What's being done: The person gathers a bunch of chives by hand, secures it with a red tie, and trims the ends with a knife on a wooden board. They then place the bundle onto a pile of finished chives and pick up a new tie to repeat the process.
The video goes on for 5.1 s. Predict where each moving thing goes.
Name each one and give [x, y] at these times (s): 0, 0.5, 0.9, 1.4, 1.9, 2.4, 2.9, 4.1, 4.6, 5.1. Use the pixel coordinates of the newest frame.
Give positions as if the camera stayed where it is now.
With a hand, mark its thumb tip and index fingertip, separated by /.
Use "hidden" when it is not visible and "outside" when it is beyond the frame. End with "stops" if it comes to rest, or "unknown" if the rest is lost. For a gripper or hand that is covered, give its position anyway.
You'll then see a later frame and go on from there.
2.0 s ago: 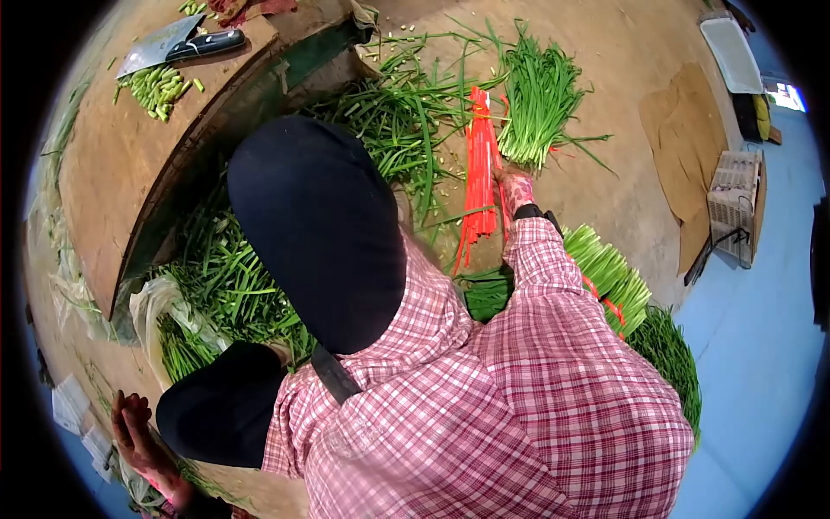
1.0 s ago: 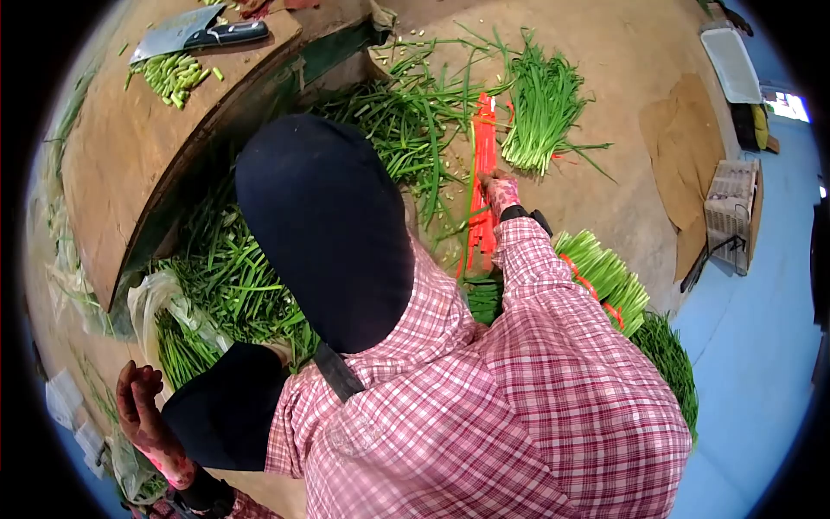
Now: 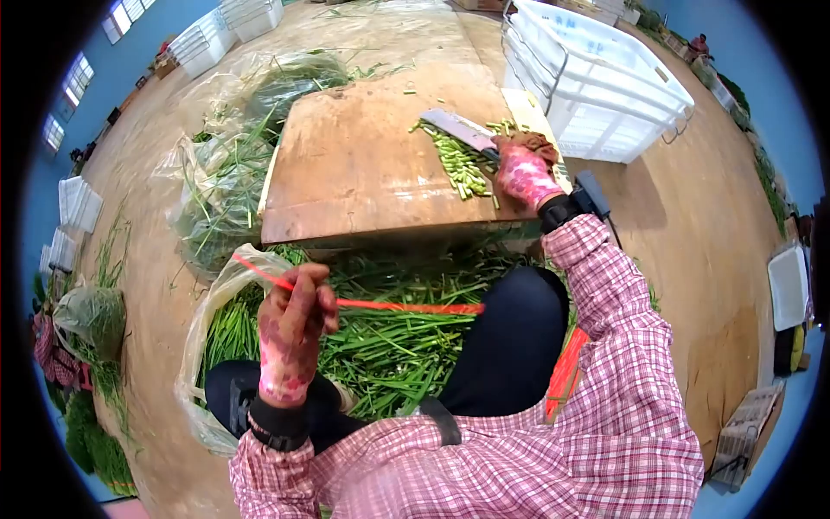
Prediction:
red tie: [363, 305] [270, 328] [258, 335] [259, 338] [289, 271] [324, 208] [379, 210] [392, 141] stops
black-handled cleaver: [475, 136] [464, 200] [452, 84] [398, 165] [474, 155] [500, 155] stops
pile of cut chive ends: [460, 166] [456, 220] [410, 329] [410, 329] [410, 329] [410, 329] [410, 329] [410, 329] hidden hidden
left hand: [302, 275]/[321, 269] [202, 316]/[219, 306] [206, 317]/[221, 311] [212, 321]/[226, 313] [159, 305]/[185, 287] [210, 236]/[244, 233] [277, 231]/[279, 219] [241, 159]/[245, 144] [215, 351]/[213, 346] [231, 327]/[207, 308]
right hand: [500, 163]/[496, 144] [513, 228]/[505, 207] [470, 103]/[468, 94] [446, 187]/[435, 171] [500, 185]/[494, 164] [469, 193]/[453, 161] [509, 165]/[492, 150] [460, 122]/[461, 117] [245, 304]/[252, 302] [238, 315]/[247, 313]

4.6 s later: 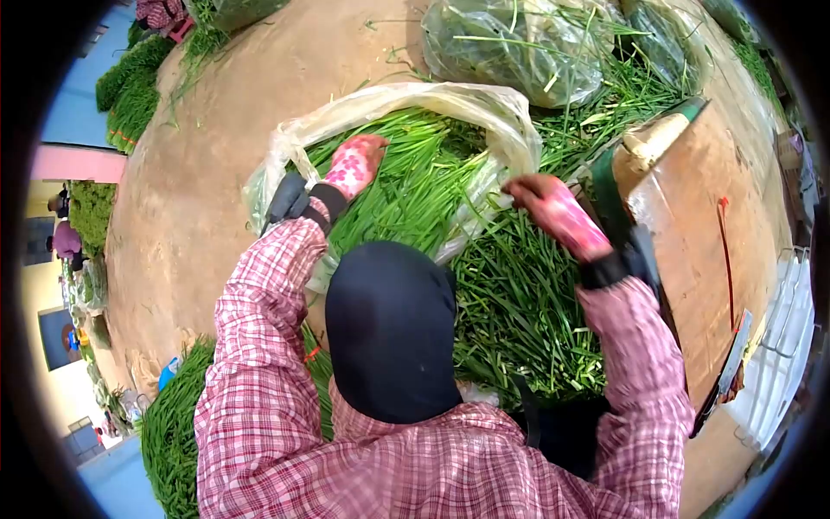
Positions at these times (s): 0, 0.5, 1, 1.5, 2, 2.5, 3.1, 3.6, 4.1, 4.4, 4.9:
bunch of long green chives: hidden hidden [407, 162] [397, 168] [399, 174] [406, 180] [397, 186] [399, 178] [610, 39] outside [606, 345]
left hand: [383, 154]/[383, 145] [417, 140]/[411, 96] [423, 137]/[417, 110] [401, 107]/[392, 95] [414, 121]/[407, 103] [426, 148]/[436, 126] [424, 143]/[427, 130] [405, 195]/[416, 190] [312, 126]/[316, 118] [406, 381]/[641, 351] [622, 415]/[645, 370]
right hand: [514, 191]/[512, 189] [450, 150]/[455, 155] [427, 137]/[435, 125] [433, 127]/[437, 121] [451, 136]/[452, 136] [437, 143]/[441, 135] [433, 150]/[438, 142] [452, 132]/[453, 128] unknown

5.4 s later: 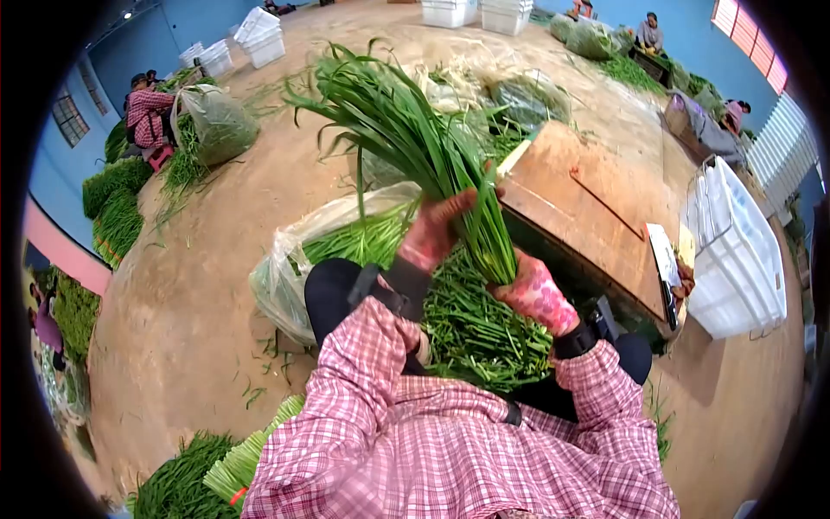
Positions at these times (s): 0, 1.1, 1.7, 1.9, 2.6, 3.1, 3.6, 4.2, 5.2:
bunch of long green chives: [434, 158] [405, 203] [405, 218] [394, 221] [395, 197] [395, 195] [413, 199] stops
left hand: [470, 190]/[488, 182] [371, 155]/[381, 155] [352, 178]/[353, 153] [336, 172]/[336, 156] [343, 159]/[348, 159] [344, 165]/[349, 164] [360, 168]/[367, 167] [354, 178]/[361, 175] [348, 186]/[365, 174]
right hand: [492, 286]/[495, 258] [553, 284]/[559, 283] [516, 253]/[512, 235] [531, 259]/[524, 260] [503, 243]/[500, 253] [537, 247]/[535, 247] [510, 225]/[503, 229] [546, 223]/[536, 224] [542, 217]/[539, 219]

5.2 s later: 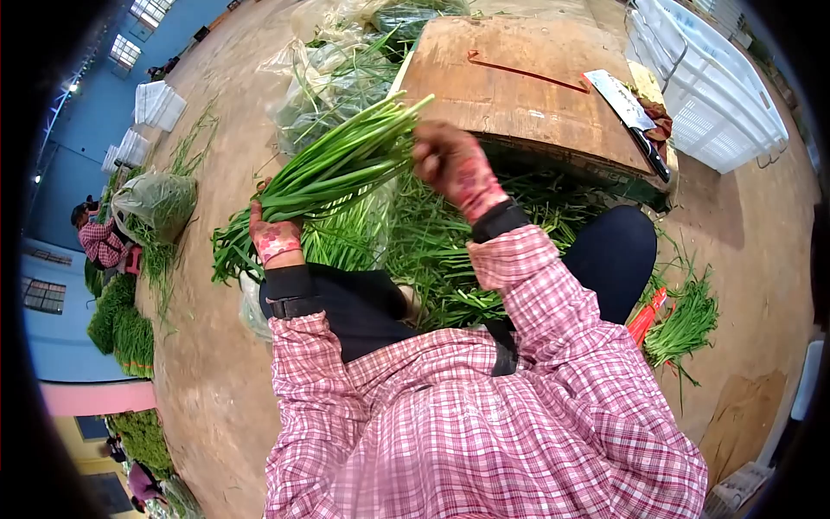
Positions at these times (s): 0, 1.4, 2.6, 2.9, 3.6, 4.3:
bunch of long green chives: [315, 179] [291, 178] [297, 196] [294, 204] [289, 209] [274, 221]
left hand: [253, 202]/[262, 182] [231, 212]/[235, 196] [219, 202]/[224, 189] [218, 205]/[222, 193] [214, 216]/[218, 204] [205, 236]/[204, 219]
right hand: [424, 127]/[424, 131] [605, 122]/[599, 144] [414, 179]/[405, 162] [465, 147]/[468, 144] [439, 156]/[446, 140] [408, 189]/[407, 182]

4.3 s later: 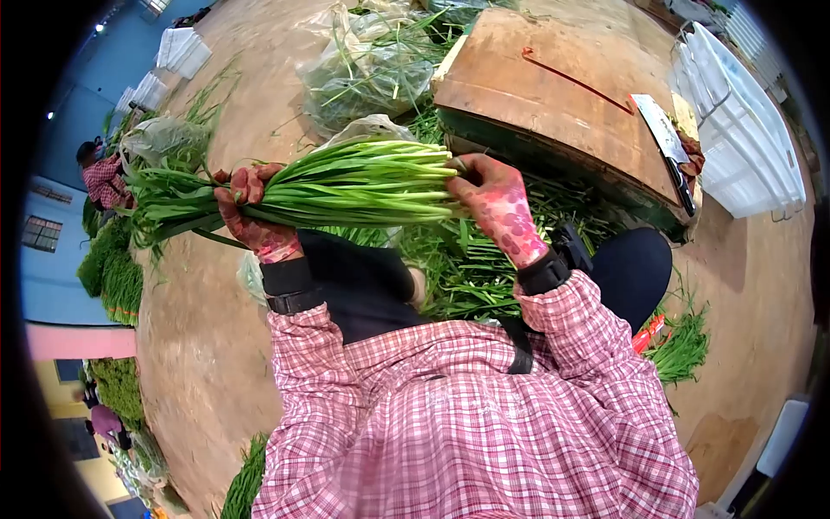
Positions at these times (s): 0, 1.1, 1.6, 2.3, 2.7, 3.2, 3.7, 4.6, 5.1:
bunch of long green chives: [298, 189] [295, 209] [292, 203] [317, 189] [284, 168] [303, 151] [343, 164] [333, 133] [324, 154]
left hand: [217, 195]/[219, 176] [198, 216]/[199, 202] [198, 207]/[200, 197] [227, 179]/[241, 190] [202, 195]/[211, 200] [224, 178]/[232, 179] [250, 159]/[261, 168] [254, 159]/[262, 155] [250, 133]/[268, 137]
right hand: [452, 179]/[450, 171] [506, 176]/[503, 184] [511, 172]/[518, 160] [460, 181]/[448, 175] [553, 177]/[560, 168] [469, 181]/[447, 185] [438, 156]/[429, 158] [450, 142]/[446, 141] [424, 196]/[422, 89]

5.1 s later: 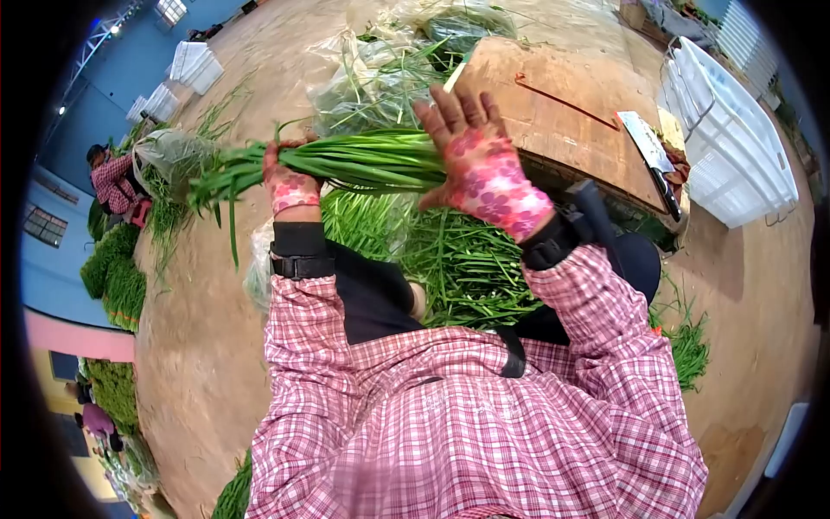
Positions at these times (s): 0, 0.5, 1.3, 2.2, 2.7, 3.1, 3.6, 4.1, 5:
bunch of long green chives: [335, 160] [358, 146] [455, 132] [472, 166] [474, 156] [481, 150] [482, 161] [482, 147] [473, 138]
left hand: [268, 141]/[285, 145] [331, 107]/[340, 116] [432, 176]/[454, 183] [448, 152]/[490, 151] [466, 163]/[498, 163] [489, 172]/[510, 170] [490, 173]/[504, 172] [483, 160]/[507, 164] [493, 172]/[494, 163]
right hand: [421, 197]/[420, 103] [426, 240]/[424, 212] [486, 184]/[469, 184] [504, 194]/[491, 206] [497, 208]/[509, 204] [502, 198]/[508, 199] [567, 253]/[570, 251] [508, 210]/[517, 200] [462, 146]/[472, 139]

